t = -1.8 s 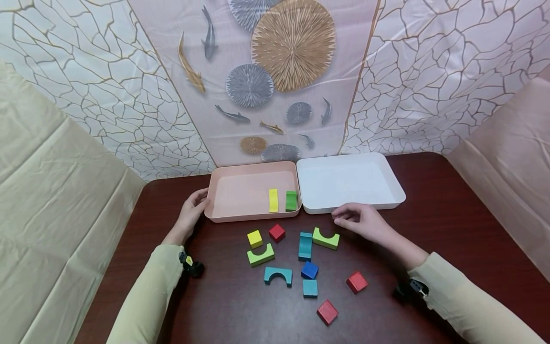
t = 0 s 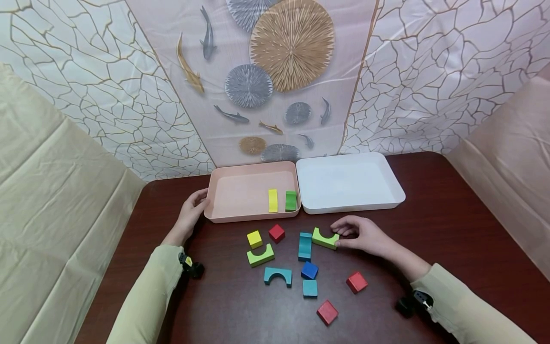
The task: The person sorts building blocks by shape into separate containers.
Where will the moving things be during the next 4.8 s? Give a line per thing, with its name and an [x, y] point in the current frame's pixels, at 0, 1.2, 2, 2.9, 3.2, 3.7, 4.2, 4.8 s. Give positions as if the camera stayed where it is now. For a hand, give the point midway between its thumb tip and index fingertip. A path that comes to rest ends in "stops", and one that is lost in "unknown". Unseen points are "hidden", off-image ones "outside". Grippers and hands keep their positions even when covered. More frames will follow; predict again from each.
lime green arch block: [325, 240] [325, 239] [325, 238] [325, 234] [324, 232] [322, 224] [319, 217] [311, 213]
right hand: [338, 235] [337, 240] [338, 237] [337, 231] [337, 228] [334, 220] [331, 213] [324, 209]

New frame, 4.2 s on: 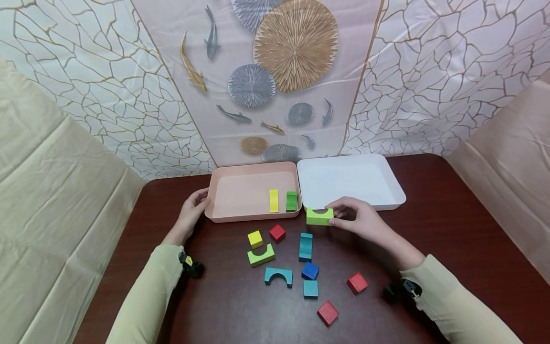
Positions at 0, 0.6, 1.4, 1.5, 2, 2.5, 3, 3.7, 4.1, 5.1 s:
lime green arch block: [320, 218] [312, 214] [302, 207] [301, 205] [293, 203] [285, 205] [278, 204] [268, 205] [265, 206] [259, 207]
right hand: [332, 214] [325, 210] [316, 202] [314, 200] [305, 198] [299, 200] [292, 199] [281, 201] [278, 201] [270, 204]

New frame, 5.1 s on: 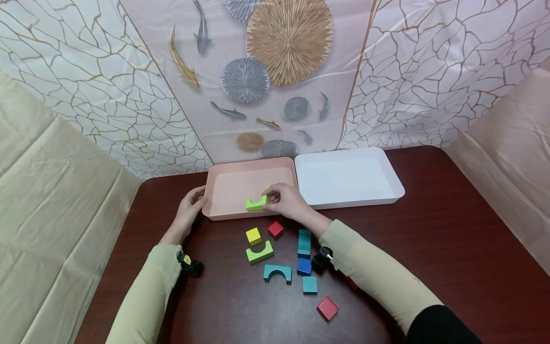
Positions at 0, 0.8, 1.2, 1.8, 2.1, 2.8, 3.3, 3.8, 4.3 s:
right hand: [268, 201] [264, 204] [264, 205] [265, 202] [266, 202] [269, 202] [273, 202] [278, 203] [284, 204]

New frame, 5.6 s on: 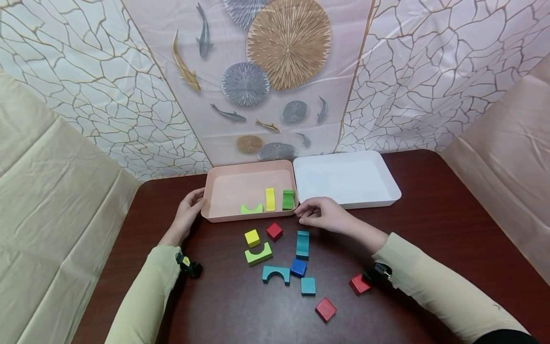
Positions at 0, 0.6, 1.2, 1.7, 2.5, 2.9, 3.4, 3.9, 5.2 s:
right hand: [303, 216] [309, 224] [310, 228] stops

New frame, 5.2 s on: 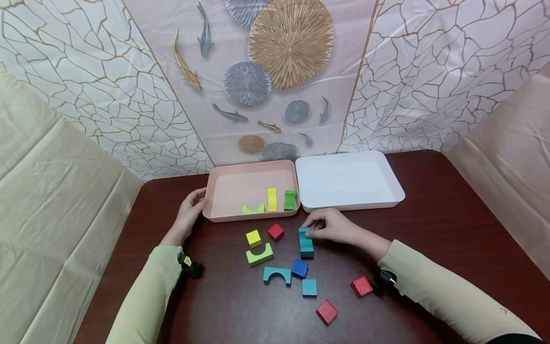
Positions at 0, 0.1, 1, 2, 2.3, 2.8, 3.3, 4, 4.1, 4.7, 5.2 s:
teal arch block: [306, 243] [306, 242] [301, 229] [296, 207] [294, 201] [293, 194] [289, 188] [281, 183] stops
right hand: [309, 231] [308, 231] [305, 217] [303, 196] [302, 190] [301, 183] [297, 178] [292, 174] stops

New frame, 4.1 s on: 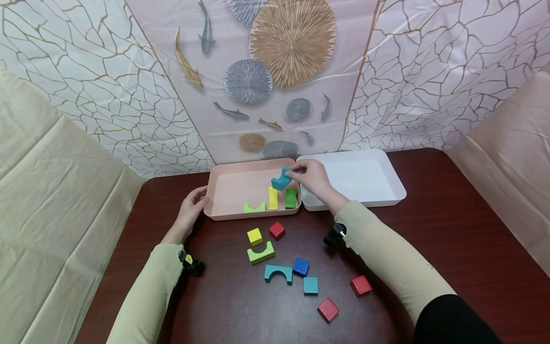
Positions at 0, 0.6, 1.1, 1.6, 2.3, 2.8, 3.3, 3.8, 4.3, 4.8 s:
right hand: [293, 172] [292, 173] [292, 174] [292, 175] [293, 177] [294, 176] [295, 175] [298, 178] [297, 186] [294, 195]

